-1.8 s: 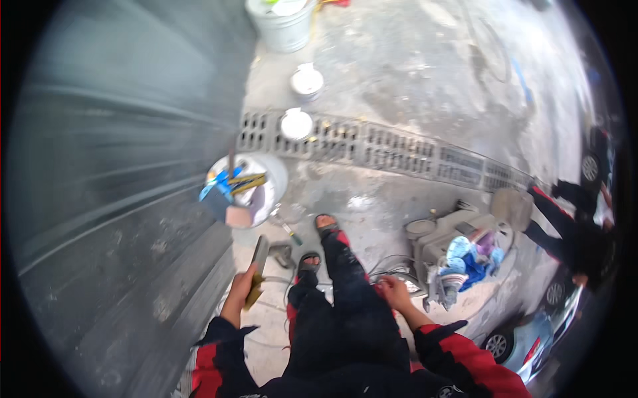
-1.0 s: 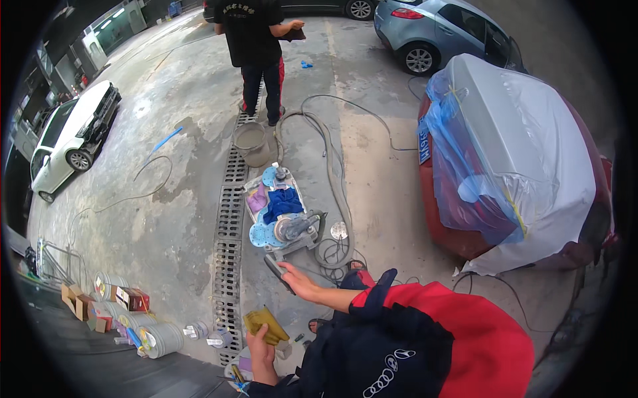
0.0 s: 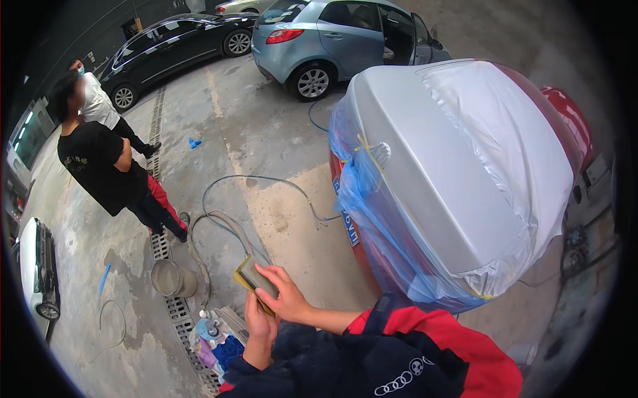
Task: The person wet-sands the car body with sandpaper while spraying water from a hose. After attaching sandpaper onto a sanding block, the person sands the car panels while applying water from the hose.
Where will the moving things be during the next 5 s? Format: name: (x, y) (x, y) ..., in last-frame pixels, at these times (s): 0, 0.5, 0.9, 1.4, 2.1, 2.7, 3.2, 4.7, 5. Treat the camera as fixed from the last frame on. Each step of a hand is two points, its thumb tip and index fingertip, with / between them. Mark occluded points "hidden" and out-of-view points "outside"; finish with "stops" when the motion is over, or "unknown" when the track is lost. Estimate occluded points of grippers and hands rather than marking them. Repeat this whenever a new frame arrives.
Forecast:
dark sanding block: (260, 281) (244, 163) (227, 125) (244, 85) (296, 60) (337, 59) (351, 59) (359, 60) (341, 49)
yellow sandpaper sheet: (245, 278) (239, 156) (223, 120) (242, 83) (296, 59) (337, 58) (349, 59) (354, 60) (338, 50)
light blue rear car door: (351, 42) (351, 42) (351, 42) (351, 42) (351, 42) (351, 42) (340, 38) stops
left hand: (250, 292)/(260, 276) (237, 167)/(237, 160) (224, 125)/(224, 126) (240, 86)/(244, 87) (293, 58)/(294, 61) (326, 46)/(326, 44) (339, 43)/(335, 40) (350, 78)/(346, 83) (358, 79)/(357, 81)
right hand: (258, 293)/(257, 266) (239, 169)/(246, 157) (227, 122)/(227, 120) (239, 83)/(245, 79) (292, 59)/(296, 59) (334, 57)/(338, 60) (348, 58)/(350, 60) (355, 59)/(354, 61) (342, 49)/(338, 50)

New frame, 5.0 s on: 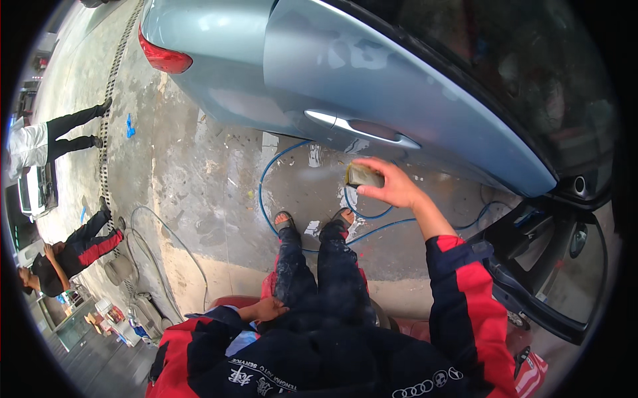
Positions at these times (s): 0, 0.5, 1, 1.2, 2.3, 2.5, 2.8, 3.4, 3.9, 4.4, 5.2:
dark sanding block: (366, 177) (374, 159) (372, 189) (372, 195) (373, 186) (375, 186) (376, 185) (372, 173) (376, 155) (376, 155) (354, 142)
yellow sandpaper sheet: (351, 175) (355, 154) (370, 174) (371, 180) (377, 168) (377, 169) (373, 170) (368, 159) (360, 151) (361, 152) (340, 138)
blue water hose: (262, 199) (262, 199) (357, 212) (358, 212) (280, 191) (290, 194) (312, 201) (321, 205) (308, 202) stops
left hand: (288, 311)/(277, 316) (314, 249)/(306, 250) (350, 205)/(349, 200) (349, 203)/(347, 199) (311, 161)/(315, 145) (322, 167)/(328, 153) (331, 172)/(335, 166) (330, 178)/(335, 173) (320, 176)/(326, 171) (312, 175)/(318, 170) (313, 177)/(318, 168)
right hand: (362, 192)/(358, 163) (372, 178)/(364, 147) (374, 199)/(376, 176) (371, 200)/(377, 182) (377, 179)/(380, 167) (376, 184)/(381, 171) (374, 180)/(375, 170) (369, 174)/(369, 162) (368, 157)/(365, 155) (365, 151)/(362, 149) (357, 149)/(353, 145)

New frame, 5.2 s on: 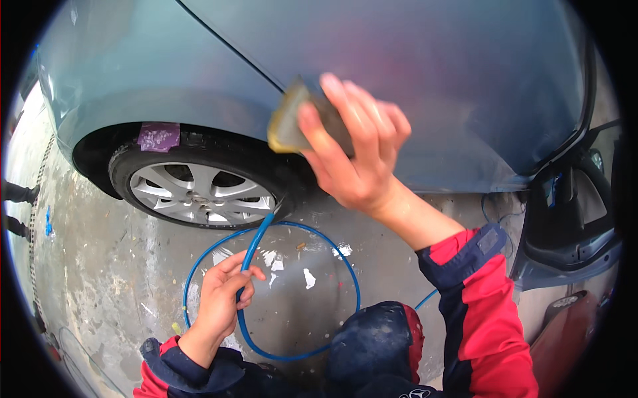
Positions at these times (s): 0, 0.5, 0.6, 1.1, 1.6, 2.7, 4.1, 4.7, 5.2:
dark sanding block: (319, 123) (336, 136) (347, 144) (303, 97) (345, 157) (353, 153) (320, 140) (343, 159) (346, 150)
yellow sandpaper sheet: (281, 124) (300, 140) (315, 146) (256, 98) (314, 156) (323, 153) (278, 134) (309, 157) (311, 150)
blue water hose: (244, 328) (246, 334) (237, 335) (243, 328) (241, 325) (253, 322) (259, 322) (255, 325) (258, 321)
left hand: (248, 272)/(255, 252) (247, 276)/(250, 244) (242, 272)/(246, 241) (243, 267)/(246, 238) (244, 261)/(246, 235) (237, 256)/(236, 207) (242, 265)/(240, 237) (238, 264)/(233, 237) (242, 258)/(238, 233)
right hand: (331, 147)/(321, 128) (325, 142)/(315, 117) (328, 141)/(319, 118) (327, 135)/(312, 113) (321, 158)/(316, 139) (359, 168)/(351, 155) (334, 161)/(325, 149) (333, 165)/(333, 153) (335, 161)/(333, 143)

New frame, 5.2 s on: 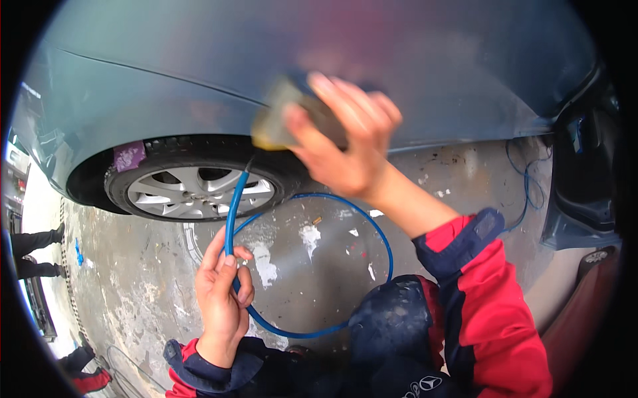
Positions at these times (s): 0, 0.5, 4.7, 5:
dark sanding block: (309, 117) (310, 103) (343, 125) (334, 138)
yellow sandpaper sheet: (264, 127) (262, 115) (322, 131) (305, 144)
blue water hose: (257, 317) (258, 312) (266, 331) (242, 340)
left hand: (230, 256)/(227, 228) (235, 249)/(232, 221) (258, 258)/(243, 227) (228, 271)/(224, 240)
right hand: (301, 133)/(286, 113) (314, 126)/(301, 107) (350, 126)/(344, 106) (321, 145)/(317, 131)

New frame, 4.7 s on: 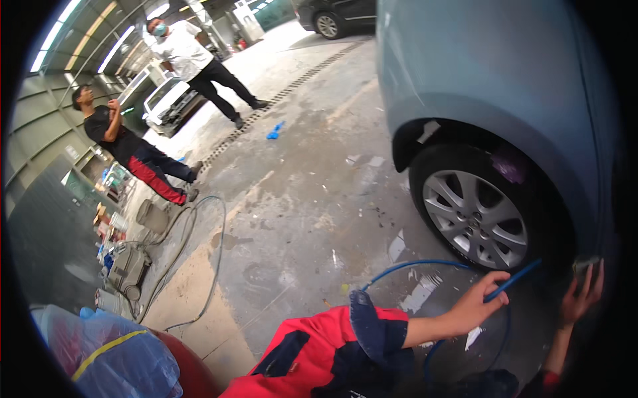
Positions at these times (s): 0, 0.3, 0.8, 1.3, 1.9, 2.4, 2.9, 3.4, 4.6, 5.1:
dark sanding block: (585, 271) (584, 275) (593, 243) (596, 260) (596, 253) (586, 284) (507, 353) (497, 358) (509, 336) (500, 323)
yellow sandpaper sheet: (577, 265) (575, 266) (579, 228) (586, 247) (585, 241) (578, 273) (504, 346) hidden hidden hidden
blue water hose: (439, 346) (443, 340) (448, 331) (447, 335) (451, 327) (461, 328) (495, 322) (452, 355) (425, 360) (421, 363)
left hand: (501, 301)/(508, 276) (489, 293)/(497, 273) (489, 286)/(494, 269) (489, 293)/(496, 276) (489, 278)/(495, 261) (497, 280)/(498, 263) (526, 249)/(523, 212) (518, 307)/(525, 289) (495, 329)/(510, 317) (476, 333)/(504, 311)
right hand: (585, 273)/(594, 262) (574, 272)/(587, 266) (579, 254)/(591, 239) (584, 249)/(598, 234) (584, 248)/(597, 232) (578, 283)/(586, 275) (494, 359)/(511, 346) (493, 361)/(506, 349) (509, 330)/(507, 317) (512, 298)/(506, 297)

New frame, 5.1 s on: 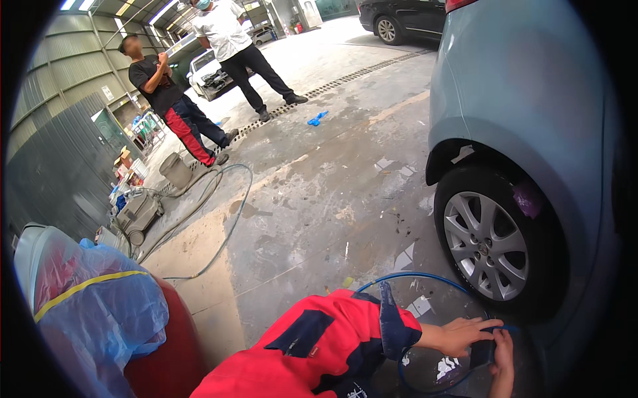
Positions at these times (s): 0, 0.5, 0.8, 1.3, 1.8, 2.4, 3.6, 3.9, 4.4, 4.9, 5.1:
dark sanding block: (482, 350) (489, 350) (483, 326) (506, 336) (499, 381) (518, 375) (597, 291) (594, 298) (604, 215) (607, 245) (606, 254)
yellow sandpaper sheet: hidden hidden (503, 312) (525, 309) (505, 363) (535, 352) (586, 282) (583, 288) (588, 199) (594, 239) (593, 253)
blue water hose: (402, 368) (402, 366) (413, 339) (428, 347) (492, 326) (428, 359) (419, 346) (420, 350) (420, 350) (411, 349) (406, 356)
left hand: (459, 353)/(489, 339) (466, 351)/(499, 329) (472, 341)/(481, 314) (475, 336)/(494, 317) (523, 261)/(527, 224) (478, 339)/(491, 336) (474, 324)/(488, 322) (476, 324)/(489, 322) (480, 330)/(490, 324) (474, 335)/(486, 324) (477, 337)/(490, 323)
right hand: (499, 330)/(494, 328) (508, 332)/(495, 328) (499, 328)/(493, 323) (513, 330)/(521, 318) (500, 384)/(505, 364) (528, 367)/(531, 360) (590, 287)/(597, 274) (591, 287)/(597, 274) (590, 238)/(601, 215) (596, 254)/(608, 239) (598, 272)/(610, 250)

